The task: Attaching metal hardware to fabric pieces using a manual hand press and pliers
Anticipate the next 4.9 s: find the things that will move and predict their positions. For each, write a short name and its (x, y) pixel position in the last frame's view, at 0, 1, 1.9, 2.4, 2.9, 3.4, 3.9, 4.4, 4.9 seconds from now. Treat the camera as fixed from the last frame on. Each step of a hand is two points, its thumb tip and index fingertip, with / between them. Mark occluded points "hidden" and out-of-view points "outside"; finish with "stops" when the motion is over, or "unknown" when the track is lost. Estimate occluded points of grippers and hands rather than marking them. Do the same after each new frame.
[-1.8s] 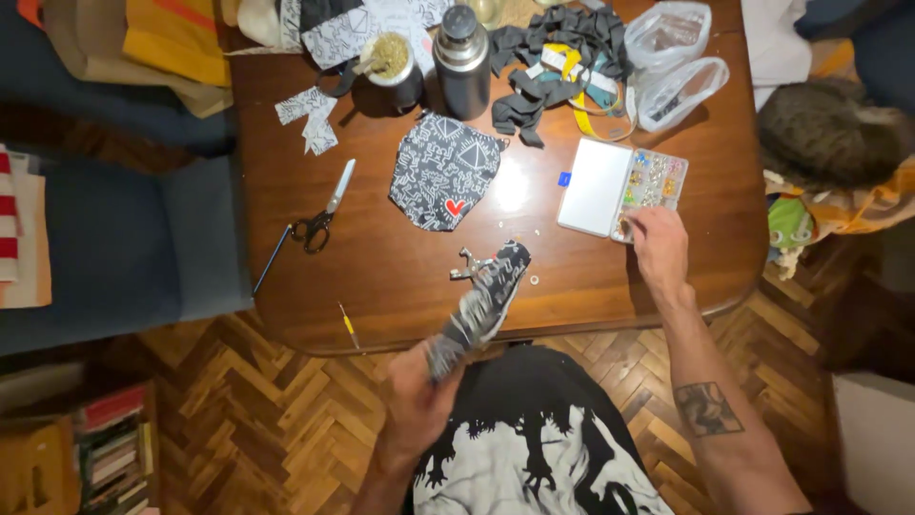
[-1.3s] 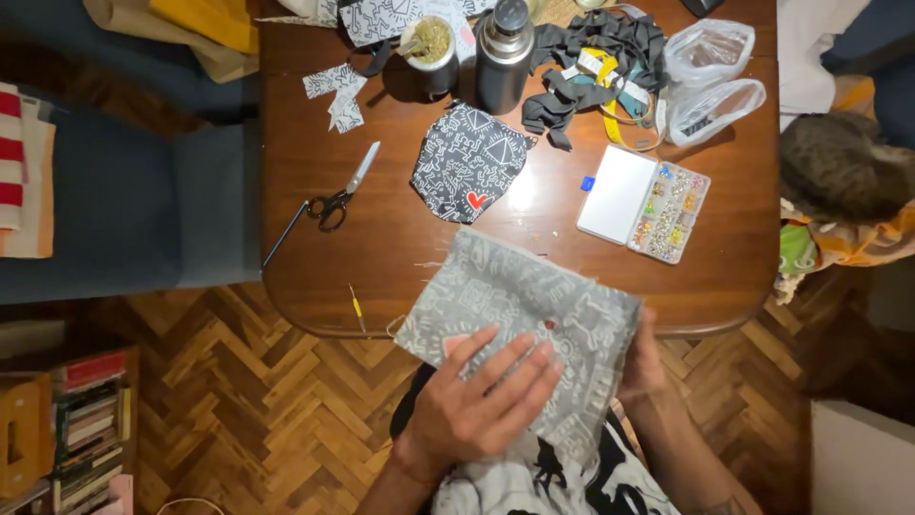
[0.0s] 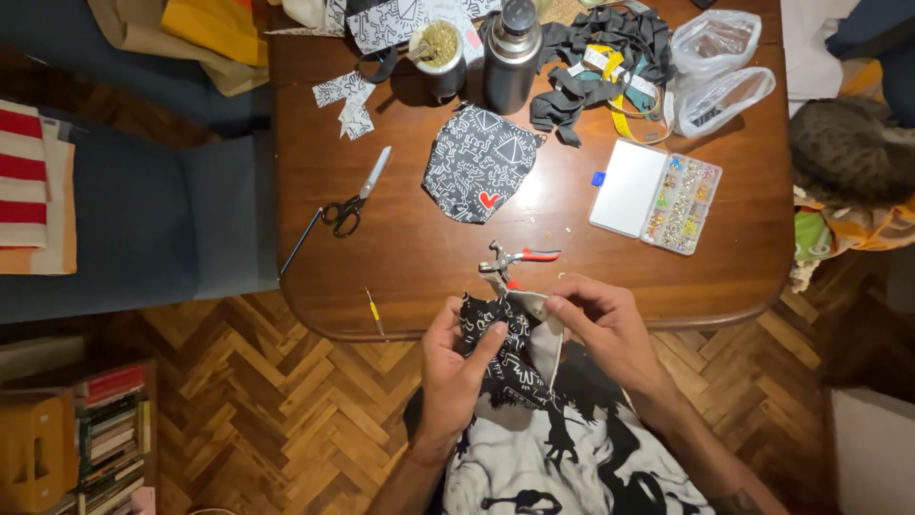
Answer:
black patterned fabric piece with pale reverse and red heart: (515, 348) (517, 305) (523, 373) (530, 370) (531, 378) (543, 381) (547, 361) (528, 355) (501, 383)
left hand: (503, 323)/(488, 325) (518, 353)/(513, 369) (520, 347)/(490, 319) (533, 343)/(514, 332) (539, 357)/(535, 349) (545, 361)/(543, 353) (522, 330)/(525, 324) (482, 339)/(482, 340) (456, 380)/(457, 379)
right hand: (547, 300)/(540, 311) (537, 325)/(528, 327) (523, 325)/(521, 341) (543, 349)/(535, 338) (549, 358)/(554, 357) (564, 368)/(565, 365) (627, 257)/(626, 262) (658, 203)/(658, 198) (577, 140)/(584, 148)

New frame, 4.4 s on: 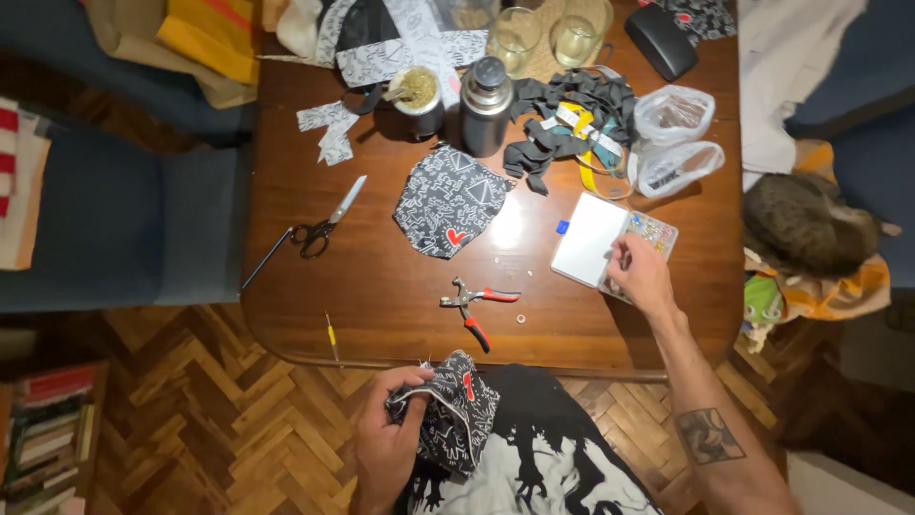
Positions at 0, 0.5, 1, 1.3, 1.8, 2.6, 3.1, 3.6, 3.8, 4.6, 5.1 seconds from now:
black patterned fabric piece with pale reverse and red heart: (450, 412) (424, 437) (440, 421) (454, 427) (449, 441) (408, 434) (451, 381) stops
red-handled eyelet pliers: (470, 302) (470, 302) (470, 302) (470, 302) (470, 302) (470, 302) (464, 303) (475, 312) (477, 316) (443, 332) (467, 302)
small metal ring washer: (520, 318) (520, 318) (520, 318) (520, 318) (520, 318) (510, 325) (507, 314) (503, 301) (500, 291) hidden hidden
left hand: (420, 386)/(420, 386) (391, 424)/(394, 423) (416, 404)/(418, 403) (426, 407)/(428, 404) (427, 415)/(426, 413) (394, 402)/(393, 403) (476, 320)/(457, 321) (489, 333)/(472, 320) (488, 340)/(477, 340) (459, 359)/(449, 364) (474, 326)/(479, 318)
right hand: (616, 261)/(617, 256) (547, 193)/(553, 200) (636, 267)/(630, 262) (652, 277)/(654, 269) (596, 273)/(597, 264) (510, 326)/(514, 324) (500, 294)/(497, 290) (509, 300)/(509, 291) (503, 300)/(503, 288) (523, 267)/(522, 257) (523, 300)/(506, 289)

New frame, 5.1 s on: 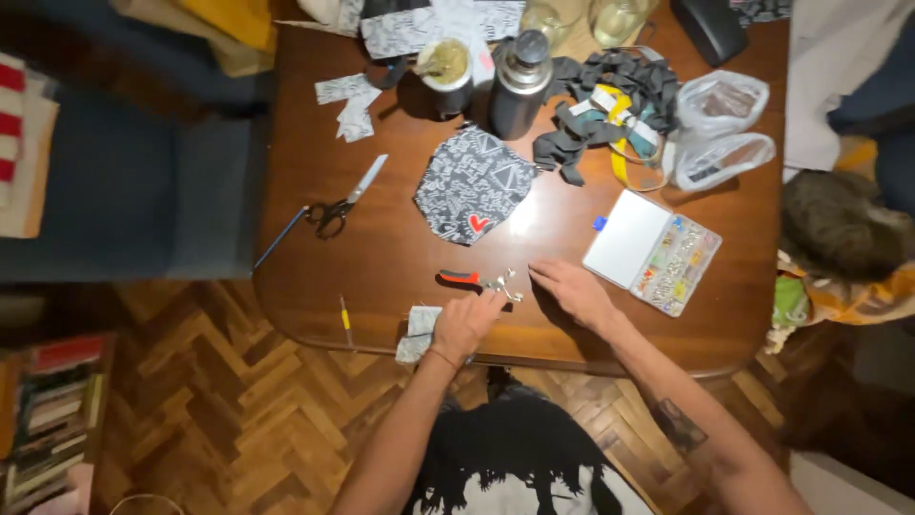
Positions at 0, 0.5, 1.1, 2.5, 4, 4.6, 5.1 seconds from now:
black patterned fabric piece with pale reverse and red heart: (422, 333) (422, 333) (502, 332) (496, 332) (472, 323) (486, 325) (501, 350)
red-handled eyelet pliers: (489, 286) (543, 273) stops
left hand: (493, 311)/(499, 303) (562, 321)/(534, 283) (482, 340)/(479, 302) (484, 347)/(490, 340) (528, 357)/(513, 359) (538, 359)/(538, 350) (539, 347)/(525, 361)
right hand: (545, 286)/(528, 274) (596, 285)/(593, 277) (543, 330)/(539, 313) (551, 334)/(550, 353) (534, 343)/(534, 339) (561, 336)/(547, 329) (551, 363)/(557, 345)

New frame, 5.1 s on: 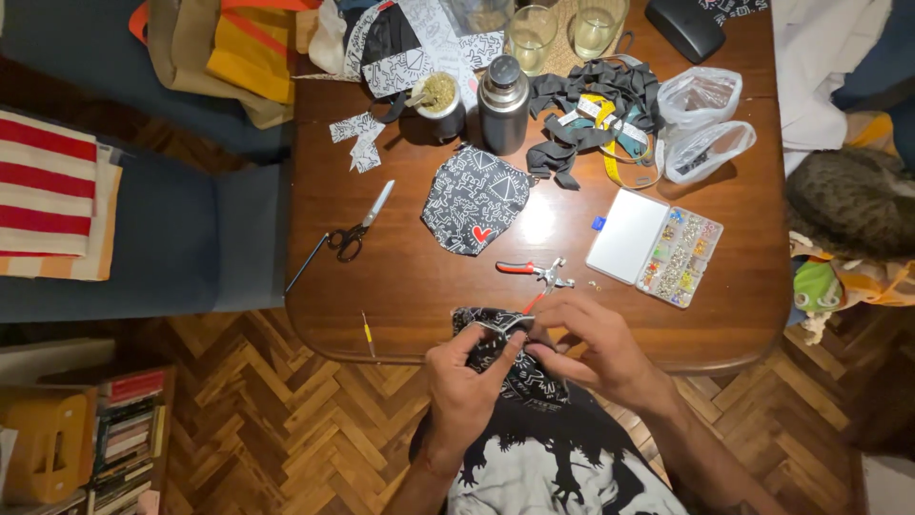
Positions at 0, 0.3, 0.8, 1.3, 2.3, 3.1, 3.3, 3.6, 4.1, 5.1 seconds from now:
black patterned fabric piece with pale reverse and red heart: (508, 352) (504, 359) (498, 363) (496, 367) (507, 354) (530, 313) (517, 311) (511, 294) (521, 323) (646, 422)
left hand: (519, 336)/(511, 350) (523, 343)/(508, 359) (514, 344)/(502, 355) (509, 341)/(498, 354) (491, 320)/(488, 330) (524, 313)/(515, 310) (534, 322)/(522, 312) (549, 343)/(555, 317) (535, 341)/(532, 338) (620, 408)/(623, 404)
right hand: (531, 349)/(535, 332) (529, 351)/(529, 343) (517, 356)/(514, 349) (514, 355)/(514, 355) (533, 339)/(535, 331) (571, 316)/(563, 306) (544, 322)/(537, 304) (540, 311)/(551, 307) (548, 334)/(553, 324) (640, 407)/(653, 411)

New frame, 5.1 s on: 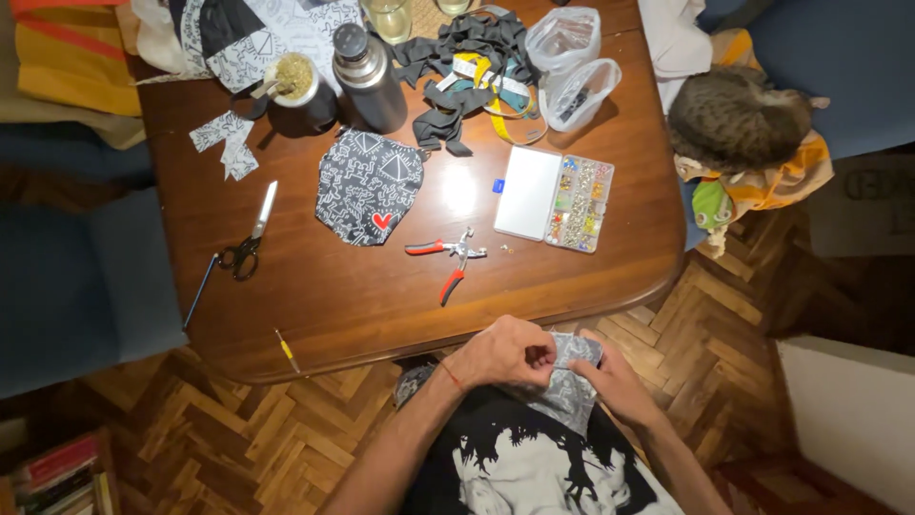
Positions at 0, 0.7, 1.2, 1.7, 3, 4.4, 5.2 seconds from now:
black patterned fabric piece with pale reverse and red heart: (572, 375) (585, 375) (578, 363) (572, 357) (590, 369) (336, 362) (355, 312)
left hand: (545, 369)/(546, 365) (566, 375)/(566, 369) (558, 372)/(556, 362) (551, 366)/(548, 358) (511, 244)/(514, 240) (258, 411)/(275, 405) outside
right hand: (566, 361)/(578, 362) (584, 357)/(589, 360) (563, 352)/(576, 354) (562, 349)/(544, 335) (615, 364)/(612, 334) (309, 402)/(311, 387) (353, 308)/(390, 284)

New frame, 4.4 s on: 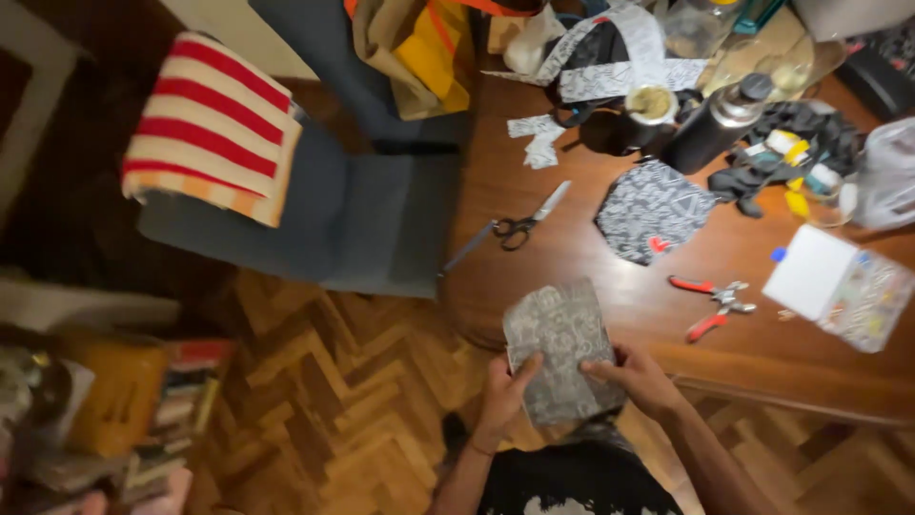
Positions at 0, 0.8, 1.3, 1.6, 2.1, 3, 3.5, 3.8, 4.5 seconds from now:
black patterned fabric piece with pale reverse and red heart: (560, 351) (593, 312) stops
blue lever hand press on wooden base: (510, 21) (510, 21) (510, 21) (510, 21) (568, 12) (447, 57) (399, 182) (417, 247) (479, 275)
black-handled scissors: (528, 223) (528, 223) (528, 223) (528, 223) (528, 223) (528, 223) (525, 209) (542, 176) (554, 165)
small crumpled white plastic bag: (530, 43) (530, 43) (530, 43) (530, 43) (540, 68) (548, 55) stops
left hand: (539, 355)/(544, 358) (287, 213)/(295, 218) (304, 104)/(308, 102) outside outside (445, 6)/(438, 6) (384, 156)/(378, 148) (395, 231)/(391, 216) (484, 274)/(473, 263)
right hand: (584, 367)/(578, 356) (606, 306)/(652, 298) (489, 183)/(499, 182) (481, 96)/(483, 50) (541, 75)/(538, 59) (546, 72)/(543, 25) (499, 238)/(509, 215) (520, 213)/(534, 184) (541, 313)/(544, 324)

